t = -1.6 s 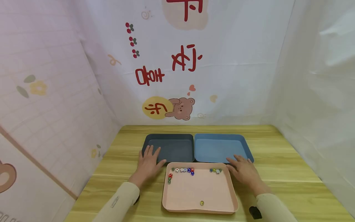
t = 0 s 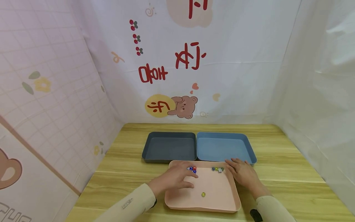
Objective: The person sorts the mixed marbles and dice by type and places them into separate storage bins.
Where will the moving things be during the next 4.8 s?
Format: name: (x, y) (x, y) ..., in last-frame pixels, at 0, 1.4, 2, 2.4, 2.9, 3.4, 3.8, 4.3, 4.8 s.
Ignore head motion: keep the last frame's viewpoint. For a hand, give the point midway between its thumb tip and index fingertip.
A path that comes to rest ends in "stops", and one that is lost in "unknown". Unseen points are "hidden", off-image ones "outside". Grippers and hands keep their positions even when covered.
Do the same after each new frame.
yellow glass marble: (203, 195) (202, 197) (205, 198) (205, 197) (195, 166) (175, 141) hidden hidden hidden
left hand: (196, 184) (203, 198) (206, 201) (206, 199) (194, 168) (174, 142) (172, 141) (172, 143) (173, 145)

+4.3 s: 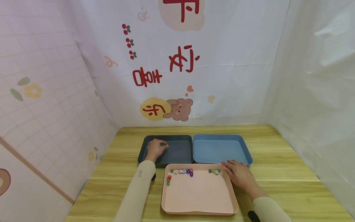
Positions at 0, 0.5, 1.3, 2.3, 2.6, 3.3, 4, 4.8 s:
left hand: (168, 146) (169, 148) (163, 147) (170, 175) (170, 181) (170, 187) (168, 188) (169, 185)

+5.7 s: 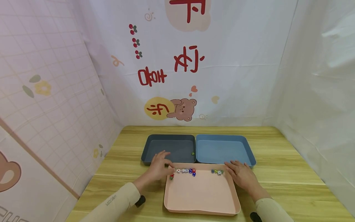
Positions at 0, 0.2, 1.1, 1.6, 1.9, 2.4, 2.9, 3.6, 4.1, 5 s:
green glass marble: (174, 170) (173, 163) (168, 142) (168, 143) (172, 142) (181, 141) stops
left hand: (174, 171) (173, 165) (170, 143) (170, 143) (168, 142) (167, 142) (170, 153) (179, 202) (179, 211) (191, 213)

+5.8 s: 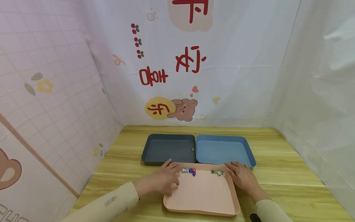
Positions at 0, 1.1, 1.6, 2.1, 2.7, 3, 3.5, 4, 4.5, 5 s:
green glass marble: hidden hidden (172, 178) (173, 175) (175, 146) (174, 140) (175, 143) (191, 146) stops
left hand: (176, 192) (172, 181) (171, 182) (173, 177) (175, 147) (175, 141) (175, 142) (171, 139) (168, 140) (170, 143)

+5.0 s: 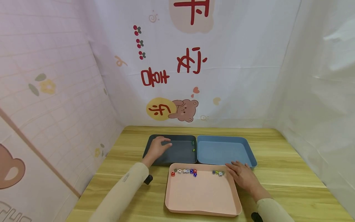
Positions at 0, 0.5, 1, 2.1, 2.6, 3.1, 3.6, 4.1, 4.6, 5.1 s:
left hand: (171, 144) (172, 148) (173, 158) (175, 175) (175, 177) (175, 176) (174, 177) (173, 179) (175, 178) (178, 173)

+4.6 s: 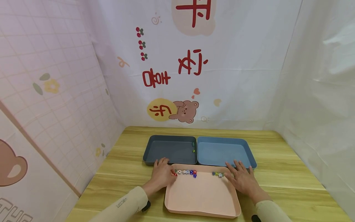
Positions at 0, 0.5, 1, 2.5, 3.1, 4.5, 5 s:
red die: (175, 175) (177, 173) (173, 173) (180, 162) (197, 146) (206, 150) (206, 150)
left hand: (175, 178) (177, 173) (174, 175) (182, 166) (197, 150) (197, 139) (184, 144)

